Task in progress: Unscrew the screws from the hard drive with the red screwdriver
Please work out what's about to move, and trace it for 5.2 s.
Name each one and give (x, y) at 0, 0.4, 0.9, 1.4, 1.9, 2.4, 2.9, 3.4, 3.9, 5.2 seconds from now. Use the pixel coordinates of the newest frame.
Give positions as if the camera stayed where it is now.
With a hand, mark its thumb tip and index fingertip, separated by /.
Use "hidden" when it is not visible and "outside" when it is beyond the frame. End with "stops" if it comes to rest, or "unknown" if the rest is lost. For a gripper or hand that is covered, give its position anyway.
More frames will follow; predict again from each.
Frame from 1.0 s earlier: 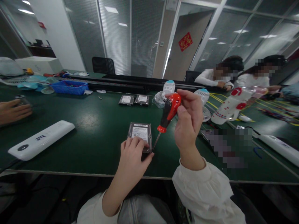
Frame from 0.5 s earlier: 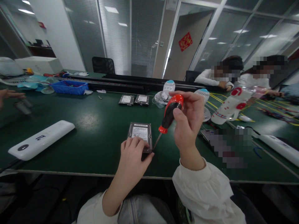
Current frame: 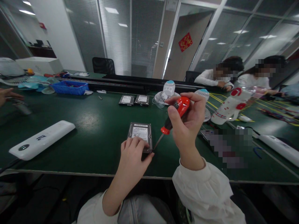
red and black screwdriver: (170, 121) (166, 119) (164, 119) (165, 120) (166, 119) (165, 119) (164, 119) (166, 120) stops
right hand: (168, 109)/(180, 97) (173, 108)/(179, 89) (165, 110)/(175, 91) (168, 109)/(175, 92) (173, 107)/(176, 90) (169, 107)/(178, 97) (161, 110)/(174, 96) (162, 109)/(175, 93) (165, 108)/(175, 92) (167, 108)/(176, 94)

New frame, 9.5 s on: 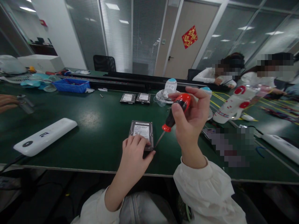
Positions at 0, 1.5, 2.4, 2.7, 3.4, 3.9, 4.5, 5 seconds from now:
right hand: (173, 105)/(185, 91) (181, 105)/(181, 90) (174, 105)/(181, 93) (176, 104)/(182, 89) (169, 106)/(178, 92) (168, 107)/(178, 90) (169, 106)/(179, 92) (166, 106)/(179, 90)

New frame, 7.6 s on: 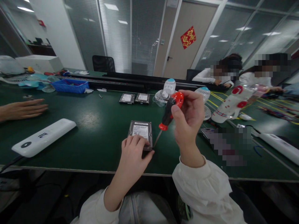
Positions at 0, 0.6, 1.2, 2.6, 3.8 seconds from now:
right hand: (172, 107)/(179, 95) (178, 105)/(179, 92) (173, 105)/(176, 88) (174, 106)/(179, 88) (171, 107)/(181, 93)

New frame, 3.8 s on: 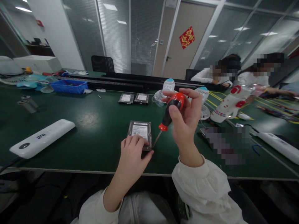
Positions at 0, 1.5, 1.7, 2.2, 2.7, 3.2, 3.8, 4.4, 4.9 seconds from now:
red and black screwdriver: (167, 118) (165, 117) (165, 118) (166, 117) (171, 117) (171, 124) (158, 141) (156, 141) (156, 141)
left hand: (148, 149)/(147, 147) (148, 149)/(147, 146) (148, 149)/(147, 146) (148, 150)/(147, 147) (148, 150)/(147, 146) (148, 150)/(148, 147) (137, 146)/(138, 141) (127, 148)/(128, 141) (128, 149)/(129, 142)
right hand: (170, 107)/(179, 93) (176, 107)/(177, 86) (164, 108)/(174, 91) (169, 106)/(175, 87) (175, 102)/(186, 87) (166, 129)/(173, 126) (156, 150)/(154, 144) (169, 116)/(170, 116) (166, 119)/(169, 116)

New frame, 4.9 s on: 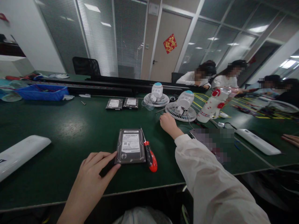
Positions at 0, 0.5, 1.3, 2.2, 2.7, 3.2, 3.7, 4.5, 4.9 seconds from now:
small metal screw: hidden (133, 129) (119, 158) (119, 155) (118, 160) stops
left hand: (118, 162)/(119, 154) (112, 160)/(113, 154) (116, 156)/(118, 160) (116, 156)/(116, 157) (119, 157)/(116, 164) (118, 156)/(116, 161) (117, 155)/(116, 159) (116, 157)/(115, 163) (116, 157)/(115, 161)
right hand: (157, 123)/(160, 120) (132, 130)/(132, 131) (115, 164)/(118, 161) (121, 157)/(115, 158) (130, 140)/(125, 139) (130, 142)/(125, 141) (129, 142)/(124, 144) stops

